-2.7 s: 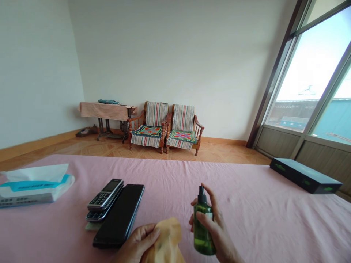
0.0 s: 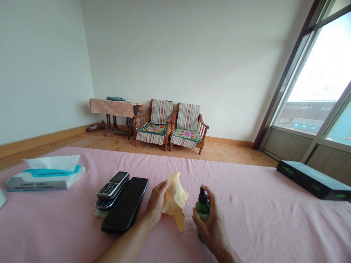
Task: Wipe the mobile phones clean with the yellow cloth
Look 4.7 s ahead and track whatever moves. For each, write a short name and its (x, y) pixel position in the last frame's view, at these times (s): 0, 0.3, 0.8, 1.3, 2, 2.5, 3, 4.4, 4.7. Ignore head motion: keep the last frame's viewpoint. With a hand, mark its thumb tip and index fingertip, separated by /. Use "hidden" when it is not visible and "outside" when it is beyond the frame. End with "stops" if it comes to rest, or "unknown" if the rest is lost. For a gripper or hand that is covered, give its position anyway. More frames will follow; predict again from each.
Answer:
yellow cloth: (175, 199) (175, 199) (175, 199) (175, 200) (174, 200) (174, 199) hidden (189, 212) (189, 215)
green spray bottle: (203, 209) (203, 209) (201, 210) (201, 210) (199, 214) (206, 210) (204, 179) stops
right hand: (197, 207)/(203, 189) (197, 207)/(203, 190) (197, 212)/(200, 191) (196, 212)/(201, 193) (194, 216)/(197, 197) (199, 205)/(211, 188) (199, 173)/(212, 162) (196, 202)/(191, 205) (198, 201)/(192, 203)

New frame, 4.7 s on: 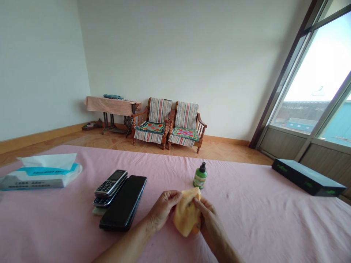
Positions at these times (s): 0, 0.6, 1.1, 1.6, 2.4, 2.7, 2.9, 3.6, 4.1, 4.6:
yellow cloth: (187, 212) (188, 215) (188, 215) (189, 216) (189, 216) (191, 217) (193, 216) (193, 221) stops
left hand: (183, 194)/(184, 204) (183, 195)/(184, 204) (185, 198)/(188, 194) (186, 197)/(186, 201) (188, 200)/(187, 205) (182, 195)/(184, 199) (181, 195)/(181, 191) (173, 215)/(177, 224) (124, 223)/(117, 209) (124, 219)/(114, 201)
right hand: (196, 198)/(190, 200) (195, 200)/(191, 202) (193, 200)/(189, 203) (194, 200)/(188, 203) (192, 203)/(185, 200) (193, 202)/(188, 205) stops

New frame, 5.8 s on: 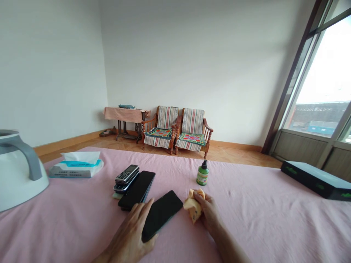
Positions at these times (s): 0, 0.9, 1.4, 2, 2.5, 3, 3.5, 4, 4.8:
yellow cloth: (194, 205) (196, 206) (196, 190) (179, 206) (175, 212) (188, 204) (187, 204) (187, 206) (187, 200)
black smartphone: (162, 213) (177, 224) (170, 220) (170, 220) (170, 220) (170, 220) (167, 219) (164, 220) (164, 219)
left hand: (147, 231)/(154, 200) (166, 258)/(177, 226) (173, 231)/(178, 225) (169, 216)/(175, 206) (169, 212)/(170, 213) (167, 237)/(174, 234) (168, 253)/(174, 242) stops
right hand: (195, 191)/(193, 195) (194, 192)/(195, 194) (192, 192)/(190, 188) (174, 204)/(174, 209) (171, 208)/(171, 201) (184, 202)/(183, 204) (182, 203)/(182, 208) (181, 202)/(182, 207) (183, 198)/(184, 205)

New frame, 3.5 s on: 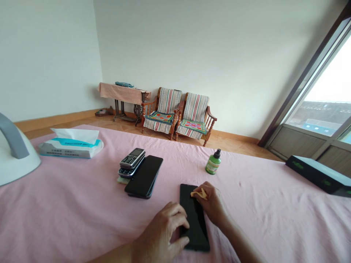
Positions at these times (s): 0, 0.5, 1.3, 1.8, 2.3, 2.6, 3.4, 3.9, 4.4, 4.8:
yellow cloth: (199, 194) (199, 195) (198, 189) (195, 188) (192, 194) (189, 192) (186, 195) (189, 189) stops
left hand: (184, 245)/(191, 235) (186, 249)/(192, 235) (185, 248)/(191, 234) (184, 250)/(191, 235) (184, 249)/(191, 234) (184, 249)/(191, 234) (185, 262)/(176, 248) stops
right hand: (194, 192)/(193, 196) (192, 190)/(193, 195) (194, 187)/(194, 194) (192, 186)/(191, 190) (189, 189)/(186, 193) (187, 189)/(184, 193) (186, 193)/(180, 196) (190, 188)/(185, 192) (190, 187)/(185, 190) (191, 186)/(185, 189)

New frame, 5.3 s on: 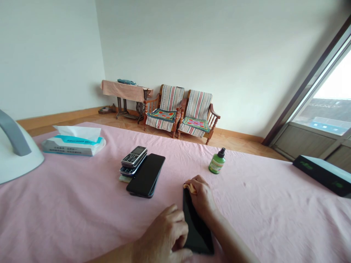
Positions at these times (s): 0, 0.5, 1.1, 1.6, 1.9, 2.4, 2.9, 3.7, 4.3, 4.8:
yellow cloth: (190, 188) (195, 189) (203, 193) (206, 188) (207, 189) (209, 194) (208, 192) (202, 190) (198, 193) (195, 192)
right hand: (191, 187)/(184, 188) (196, 189)/(192, 191) (202, 192)/(199, 195) (203, 187)/(201, 191) (203, 189)/(201, 192) (202, 195)/(202, 198) (202, 193)/(202, 196) (202, 193)/(199, 195) (198, 193)/(194, 195) (196, 193)/(190, 194)

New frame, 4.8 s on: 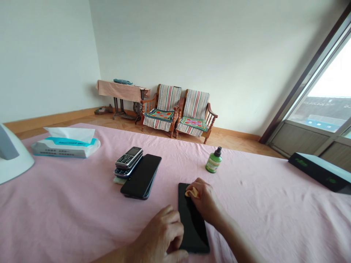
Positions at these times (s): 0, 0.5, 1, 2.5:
yellow cloth: (192, 192) (190, 190) (186, 195) (182, 204)
left hand: (181, 262)/(175, 252) (182, 262)/(175, 251) (181, 262)/(175, 251) (179, 249)/(175, 242)
right hand: (193, 193)/(187, 194) (191, 192)/(184, 193) (190, 195)/(183, 195) (183, 204)/(178, 208)

